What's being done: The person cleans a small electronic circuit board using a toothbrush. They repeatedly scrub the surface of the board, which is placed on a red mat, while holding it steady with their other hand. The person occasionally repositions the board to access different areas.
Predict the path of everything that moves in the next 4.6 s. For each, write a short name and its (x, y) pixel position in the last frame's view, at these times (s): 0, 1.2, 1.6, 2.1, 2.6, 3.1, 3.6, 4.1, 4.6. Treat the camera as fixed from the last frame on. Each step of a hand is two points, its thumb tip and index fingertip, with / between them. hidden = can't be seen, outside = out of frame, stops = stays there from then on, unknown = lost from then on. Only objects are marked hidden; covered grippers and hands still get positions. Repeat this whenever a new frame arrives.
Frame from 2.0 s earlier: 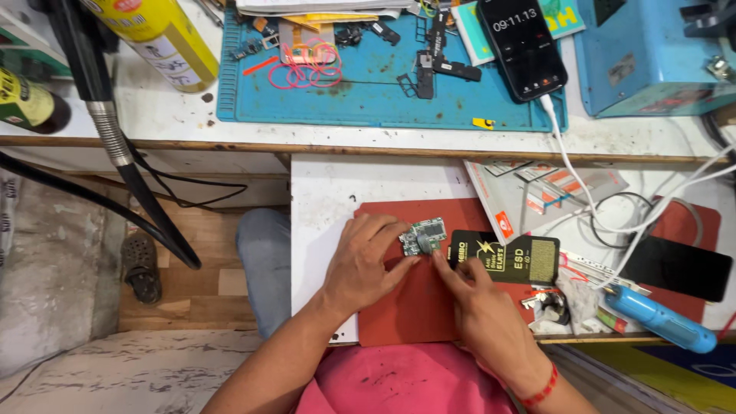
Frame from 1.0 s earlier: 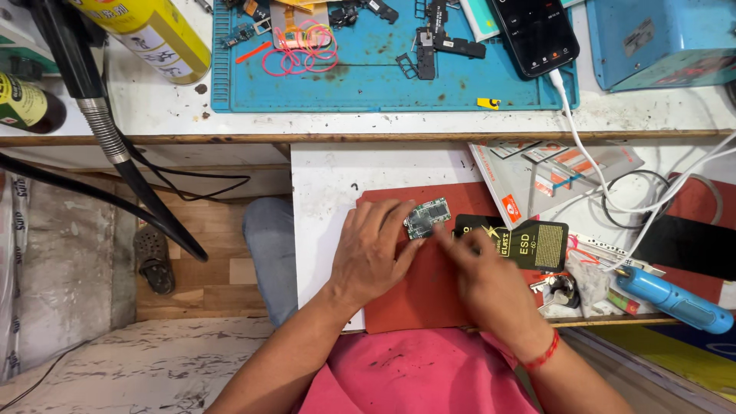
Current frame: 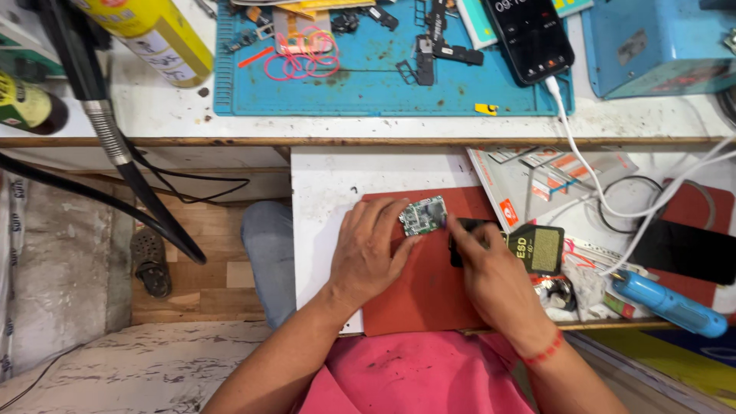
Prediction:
purple toothbrush: (443, 216) (432, 213) (429, 215) (439, 217) (442, 202) (436, 209) (439, 195) (440, 202) (432, 202)
right hand: (468, 256)/(448, 220) (464, 257)/(437, 213) (456, 253)/(435, 215) (466, 261)/(445, 220) (470, 249)/(450, 208) (464, 253)/(443, 213) (465, 241)/(445, 199) (467, 252)/(448, 212) (465, 252)/(444, 209)

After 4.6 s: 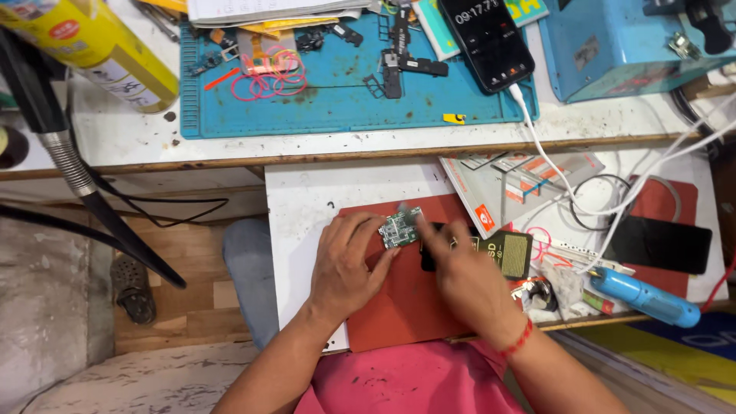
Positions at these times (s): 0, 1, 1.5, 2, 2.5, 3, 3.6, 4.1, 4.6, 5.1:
purple toothbrush: (412, 215) (389, 221) (425, 220) (418, 220) (419, 229) (416, 231) (409, 217) (411, 217) (398, 237) (402, 238)
right hand: (448, 262)/(424, 221) (424, 262)/(398, 223) (451, 265)/(430, 227) (451, 263)/(429, 223) (453, 269)/(428, 229) (454, 264)/(424, 226) (439, 263)/(414, 223) (444, 264)/(418, 222) (433, 274)/(403, 235) (436, 272)/(407, 235)

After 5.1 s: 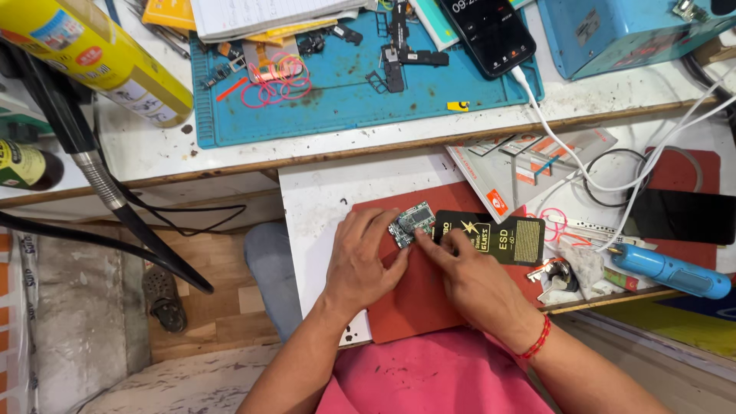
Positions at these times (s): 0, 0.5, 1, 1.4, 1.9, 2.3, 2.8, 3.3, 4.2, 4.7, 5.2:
purple toothbrush: (413, 229) (424, 226) (409, 232) (425, 206) (420, 208) (411, 222) (407, 221) (406, 220) (422, 219) (419, 221) (417, 224)
left hand: (403, 250)/(394, 211) (405, 248)/(395, 213) (404, 246)/(394, 212) (403, 245)/(392, 214) (402, 247)/(392, 217) outside/(562, 395) outside (426, 261)/(405, 218) (404, 250)/(384, 218) stops
right hand: (450, 261)/(418, 226) (451, 263)/(427, 225) (447, 263)/(415, 229) (450, 246)/(429, 212) (446, 247)/(425, 214) (436, 255)/(415, 227) (429, 254)/(412, 227) (442, 263)/(418, 227) (451, 252)/(423, 217) stops

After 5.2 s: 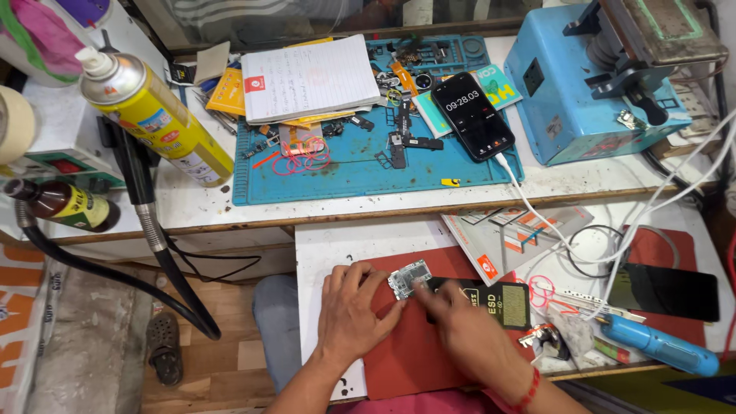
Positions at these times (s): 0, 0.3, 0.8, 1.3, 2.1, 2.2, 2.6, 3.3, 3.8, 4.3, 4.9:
purple toothbrush: (414, 284) (408, 291) (427, 283) (417, 292) (469, 300) (493, 290) (495, 295) (610, 269) (445, 300) (429, 289) (412, 291)
black ESD screen protector pack: (483, 302) (483, 302) (483, 302) (483, 302) (483, 302) (483, 302) (474, 303) (532, 279) (529, 256) stops
right hand: (447, 311)/(420, 274) (445, 313)/(417, 280) (453, 316)/(428, 280) (454, 336)/(424, 294) (468, 326)/(474, 291) (483, 310)/(495, 279) (485, 334)/(507, 290) (577, 285)/(572, 279) (461, 318)/(447, 287) (453, 321)/(433, 287) (446, 312)/(421, 282)

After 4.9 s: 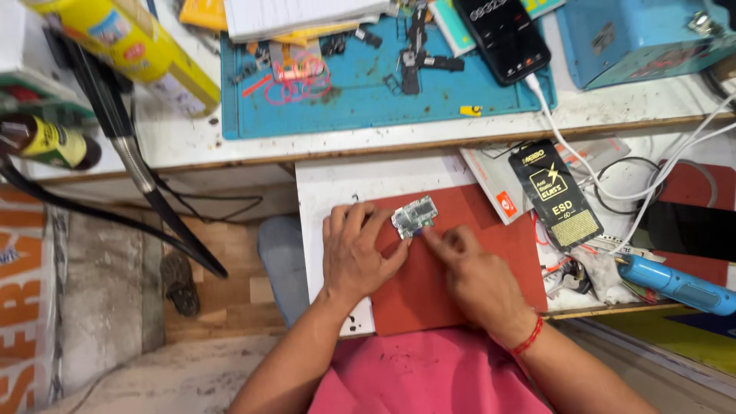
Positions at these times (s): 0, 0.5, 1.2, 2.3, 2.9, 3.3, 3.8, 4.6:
purple toothbrush: (420, 230) (431, 220) (419, 225) (414, 233) (431, 203) (436, 219) (431, 203) (430, 221)

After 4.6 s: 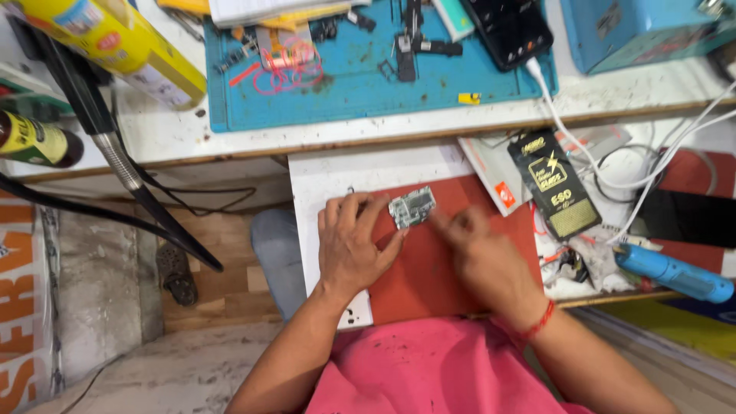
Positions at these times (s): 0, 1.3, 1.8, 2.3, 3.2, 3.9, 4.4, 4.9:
purple toothbrush: (427, 215) (408, 223) (408, 226) (411, 225) (430, 204) (431, 200) (424, 211) (424, 217)
right hand: (460, 249)/(432, 219) (448, 247)/(417, 215) (453, 248)/(420, 215) (447, 251)/(418, 219) (461, 251)/(432, 218) (460, 238)/(433, 207) (456, 244)/(430, 211) (456, 243)/(429, 211)

